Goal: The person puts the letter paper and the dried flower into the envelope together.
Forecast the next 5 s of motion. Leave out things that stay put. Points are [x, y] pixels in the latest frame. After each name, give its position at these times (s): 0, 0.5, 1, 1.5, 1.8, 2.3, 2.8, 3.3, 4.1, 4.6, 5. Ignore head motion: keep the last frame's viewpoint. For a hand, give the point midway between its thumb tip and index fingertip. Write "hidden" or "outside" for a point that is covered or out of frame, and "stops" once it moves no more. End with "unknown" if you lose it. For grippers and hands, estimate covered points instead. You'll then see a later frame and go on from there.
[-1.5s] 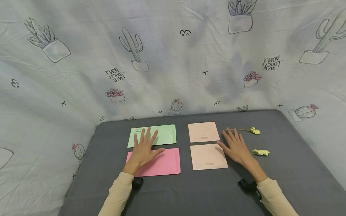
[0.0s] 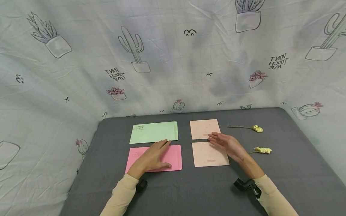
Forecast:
left hand: [169, 154] [171, 160] [173, 161] stops
right hand: [214, 134] [207, 138] [196, 145] [183, 156] [180, 160] [178, 161] [177, 161] [176, 160] [195, 152] [219, 144] [220, 146]

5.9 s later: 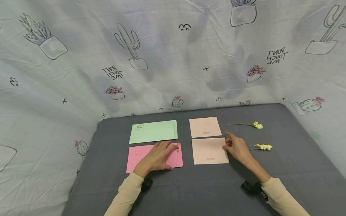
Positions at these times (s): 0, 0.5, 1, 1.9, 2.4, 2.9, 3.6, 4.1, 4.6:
peach letter paper: [210, 151] [208, 148] [201, 148] [194, 153] [194, 153] [193, 152] [190, 152] [188, 153] [186, 153]
right hand: [224, 140] [221, 138] [216, 139] [207, 145] [205, 144] [204, 143] [202, 143] [201, 146] [199, 149]

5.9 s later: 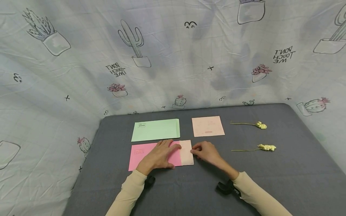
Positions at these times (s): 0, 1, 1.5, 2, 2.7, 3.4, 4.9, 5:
right hand: [190, 152] [186, 154] [182, 155] [182, 155] [179, 157] [190, 151] [268, 148] [269, 149]

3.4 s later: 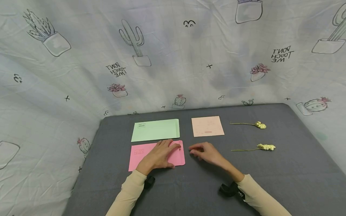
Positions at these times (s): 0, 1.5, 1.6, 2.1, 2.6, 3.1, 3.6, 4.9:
yellow dried flower: [263, 147] [263, 147] [263, 147] [260, 146] [245, 145] [235, 145] [224, 147] [206, 147]
right hand: [189, 152] [268, 149] [268, 150] [265, 148] [253, 146] [242, 146] [230, 147] [210, 147]

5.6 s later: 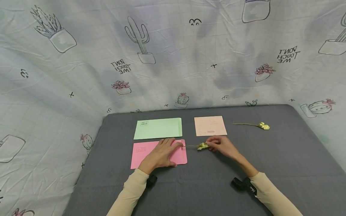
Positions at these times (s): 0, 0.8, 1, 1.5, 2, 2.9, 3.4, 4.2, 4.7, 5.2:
yellow dried flower: [201, 146] [193, 148] [190, 148] [185, 149] [184, 151] hidden hidden hidden hidden hidden
left hand: [179, 157] [179, 157] [179, 157] [179, 156] [179, 156] [180, 155] [179, 156] [175, 130] stops
right hand: [206, 144] [197, 145] [195, 145] [188, 148] [184, 149] [179, 149] [182, 145] [182, 126] [177, 128] [178, 128]

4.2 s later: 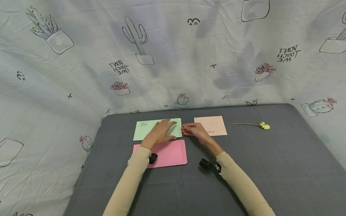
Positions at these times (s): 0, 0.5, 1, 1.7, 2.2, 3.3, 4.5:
peach letter paper: [210, 126] [210, 126] [210, 126] [210, 126] [210, 125] [202, 124] [191, 129]
right hand: [182, 127] [177, 128] [178, 129] [212, 117] [217, 119] [215, 117] [202, 121]

